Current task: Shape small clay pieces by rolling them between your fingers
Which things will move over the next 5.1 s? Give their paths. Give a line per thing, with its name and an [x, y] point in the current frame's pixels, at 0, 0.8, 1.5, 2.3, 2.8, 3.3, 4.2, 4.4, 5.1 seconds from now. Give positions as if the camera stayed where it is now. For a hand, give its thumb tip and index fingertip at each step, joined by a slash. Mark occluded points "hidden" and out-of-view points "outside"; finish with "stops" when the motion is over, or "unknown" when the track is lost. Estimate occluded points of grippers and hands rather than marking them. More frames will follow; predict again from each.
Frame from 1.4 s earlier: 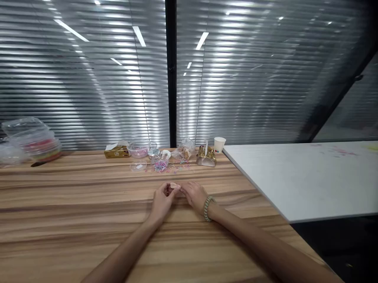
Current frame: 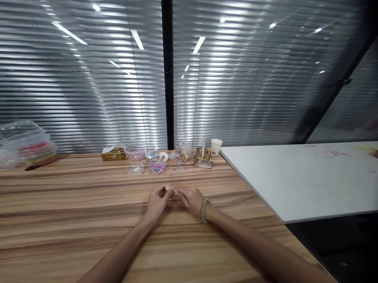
bundle of pale wooden craft sticks: [171, 189] [178, 184] [180, 187] [179, 185] [185, 184] [182, 186] [185, 181] [183, 185] [178, 194]
left hand: [175, 189]/[174, 192] [173, 188]/[173, 186] [176, 191]/[176, 187] [179, 194]/[178, 191] [176, 192]/[178, 194] [166, 175]/[166, 175] [170, 183]/[169, 187] [173, 196]/[171, 201] [173, 197]/[172, 194]

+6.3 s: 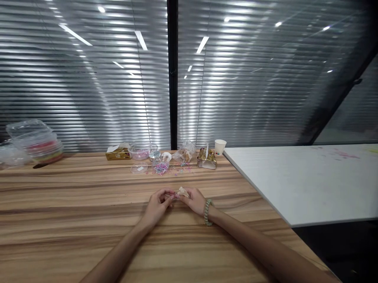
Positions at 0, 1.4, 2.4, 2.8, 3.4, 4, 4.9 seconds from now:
left hand: [177, 196]/[176, 195] [177, 198]/[178, 198] [177, 197]/[178, 193] [174, 196]/[177, 195] [175, 196]/[176, 197] [177, 196]/[176, 202] [169, 192]/[175, 191]

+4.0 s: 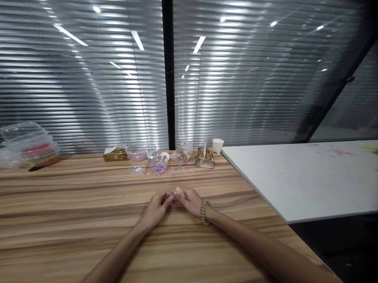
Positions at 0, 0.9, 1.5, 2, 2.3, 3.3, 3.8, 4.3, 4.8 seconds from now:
bundle of pale wooden craft sticks: [179, 192] [180, 191] [174, 193] [171, 199] [173, 193] [173, 193] [170, 201] [174, 199] [169, 198]
left hand: [175, 196]/[175, 202] [167, 192]/[173, 191] [172, 196]/[171, 186] [178, 201]/[178, 192] [179, 196]/[179, 199] [173, 194]/[171, 203] [170, 193]/[171, 196] [174, 194]/[176, 196] [164, 188]/[162, 181]

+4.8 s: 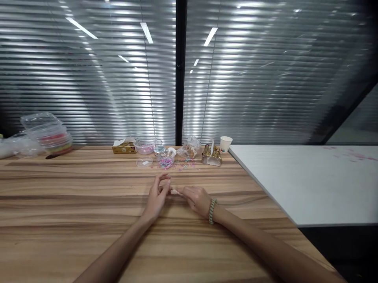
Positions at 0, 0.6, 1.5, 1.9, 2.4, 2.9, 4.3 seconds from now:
left hand: [171, 182]/[168, 175] [171, 182]/[171, 177] [177, 186]/[175, 191] [174, 184]/[173, 190] [167, 180]/[165, 185] [159, 181]/[157, 178] [175, 183]/[173, 187]
right hand: [185, 195]/[176, 193] [181, 198]/[173, 193] [182, 192]/[179, 184] [182, 193]/[177, 186] [182, 193]/[178, 189] [182, 194]/[178, 192] [181, 196]/[176, 192]

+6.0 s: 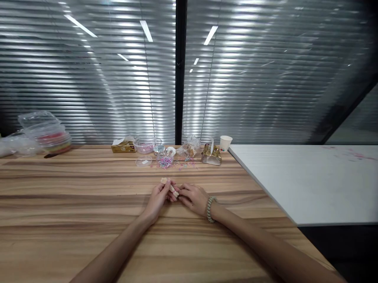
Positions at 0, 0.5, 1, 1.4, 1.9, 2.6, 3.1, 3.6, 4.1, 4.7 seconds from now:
bundle of pale wooden craft sticks: [170, 187] [172, 188] [172, 188] [172, 188] [170, 186] [175, 190] [176, 193] [178, 193] [181, 191] [181, 190]
left hand: [172, 180]/[176, 185] [175, 182]/[178, 190] [176, 183]/[179, 192] [176, 183]/[179, 192] [174, 183]/[175, 187] [177, 186]/[178, 194] [180, 189]/[180, 197] [182, 194]/[181, 197] [185, 197]/[185, 197] [184, 194]/[185, 198]
right hand: [180, 198]/[176, 198] [181, 199]/[177, 198] [180, 199]/[177, 198] [181, 199]/[177, 197] [179, 198]/[174, 195] [178, 202]/[176, 202] [178, 200]/[177, 201] [181, 193]/[183, 198] stops

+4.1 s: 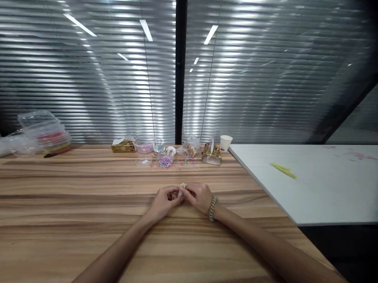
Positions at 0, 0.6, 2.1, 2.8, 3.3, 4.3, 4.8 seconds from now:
left hand: [186, 196]/[185, 196] [184, 194]/[185, 198] [181, 197]/[185, 199] [181, 198]/[184, 200] [182, 198]/[184, 201] [187, 197]/[188, 195] [183, 195]/[186, 185]

